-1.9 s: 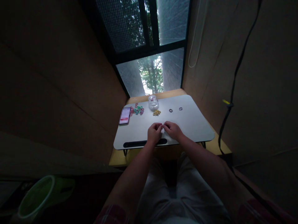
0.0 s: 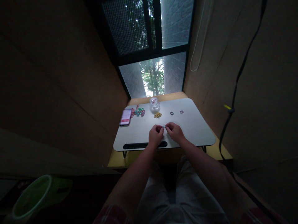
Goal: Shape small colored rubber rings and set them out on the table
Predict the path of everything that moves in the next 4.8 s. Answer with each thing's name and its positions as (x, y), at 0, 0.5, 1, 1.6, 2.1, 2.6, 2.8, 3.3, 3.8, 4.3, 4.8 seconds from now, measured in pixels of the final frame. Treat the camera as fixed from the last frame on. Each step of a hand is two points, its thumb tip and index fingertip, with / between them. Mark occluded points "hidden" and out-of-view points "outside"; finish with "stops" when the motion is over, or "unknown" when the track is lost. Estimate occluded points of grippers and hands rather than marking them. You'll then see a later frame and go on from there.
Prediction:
green rubber ring: (164, 126) (192, 115) (188, 112) stops
left hand: (163, 128)/(162, 129) (164, 128)/(163, 128) (165, 128)/(164, 128) (164, 129)/(164, 130) (164, 130)/(164, 130) (164, 133)/(164, 133) (157, 132)/(155, 128) (147, 126)/(143, 122) stops
right hand: (166, 127)/(165, 128) (192, 116)/(191, 116) (189, 113)/(188, 113) (185, 123)/(186, 127) (173, 133)/(176, 136) (167, 129)/(168, 131) (166, 126)/(168, 129) (166, 123)/(168, 121) (166, 120)/(170, 111) (171, 119)/(175, 112) (170, 127)/(172, 130)

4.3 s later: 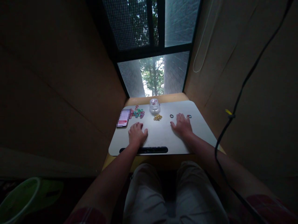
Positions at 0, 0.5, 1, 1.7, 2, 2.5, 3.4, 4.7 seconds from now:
purple rubber ring: hidden hidden hidden hidden (142, 118) (166, 134) stops
left hand: (146, 130)/(143, 125) (147, 129)/(143, 123) (146, 124)/(141, 118) (145, 124)/(143, 117) (144, 123)/(144, 118) (160, 137)/(167, 134) (166, 136)/(165, 133) (165, 136)/(164, 135)
right hand: (172, 122)/(177, 115) (171, 131)/(173, 134) (170, 130)/(173, 133) (170, 130)/(173, 133) (171, 130)/(173, 133) (169, 135)/(168, 133) (168, 134)/(167, 134) (168, 136)/(167, 136)

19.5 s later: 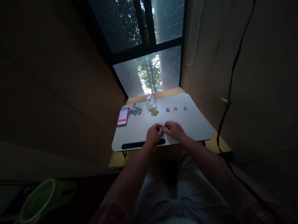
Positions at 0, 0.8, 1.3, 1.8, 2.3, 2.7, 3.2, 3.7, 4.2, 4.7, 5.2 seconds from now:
purple rubber ring: (164, 129) (157, 121) stops
left hand: (163, 128)/(163, 128) (154, 121)/(154, 119) (159, 124)/(161, 121) (147, 120)/(144, 116) (143, 117)/(137, 113) (140, 116)/(137, 112) (139, 117)/(138, 116) (138, 117)/(137, 115) (136, 114)/(137, 112) (137, 113)/(137, 114) (132, 109)/(132, 109)

